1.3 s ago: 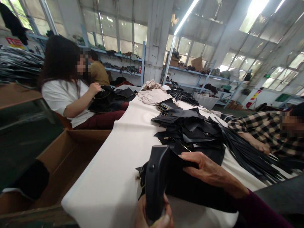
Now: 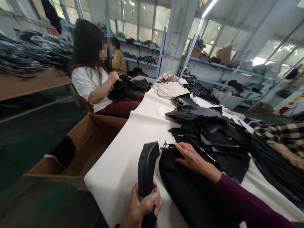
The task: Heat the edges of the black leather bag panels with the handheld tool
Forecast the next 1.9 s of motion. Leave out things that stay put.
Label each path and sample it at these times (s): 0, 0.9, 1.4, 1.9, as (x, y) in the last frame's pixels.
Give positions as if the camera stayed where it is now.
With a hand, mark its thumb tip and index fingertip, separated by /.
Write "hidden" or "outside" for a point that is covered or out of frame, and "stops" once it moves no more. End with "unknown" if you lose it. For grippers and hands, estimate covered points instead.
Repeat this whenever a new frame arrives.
black handheld tool: (147, 177) (150, 179) (162, 188) (174, 196)
black leather zippered bag panel: (190, 187) (192, 187) (197, 159) (194, 155)
left hand: (156, 191)/(158, 188) (159, 212)/(161, 202) unknown
right hand: (177, 160)/(175, 148) (190, 153)/(187, 157) (197, 153)/(189, 148) (199, 156)/(190, 150)

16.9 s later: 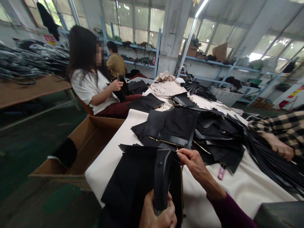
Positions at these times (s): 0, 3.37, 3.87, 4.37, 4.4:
black handheld tool: (162, 180) (155, 181) stops
black leather zippered bag panel: (143, 184) (178, 184) (180, 186) (182, 191) (183, 192)
left hand: (173, 203)/(169, 199) (166, 211)/(164, 202) unknown
right hand: (177, 152)/(176, 160) (186, 155)/(179, 150) (189, 160)/(180, 158) (191, 171)/(183, 173) (191, 171)/(184, 173)

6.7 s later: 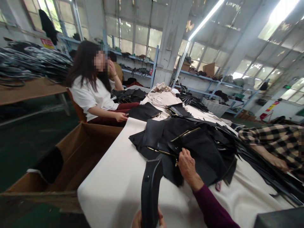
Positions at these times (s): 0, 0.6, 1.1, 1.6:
black handheld tool: hidden hidden (197, 194) (197, 204)
black leather zippered bag panel: (199, 154) (212, 189) (218, 217) (218, 221)
right hand: (183, 156)/(178, 153) (209, 170)/(204, 177) (211, 193)/(200, 185) (206, 185)/(200, 169)

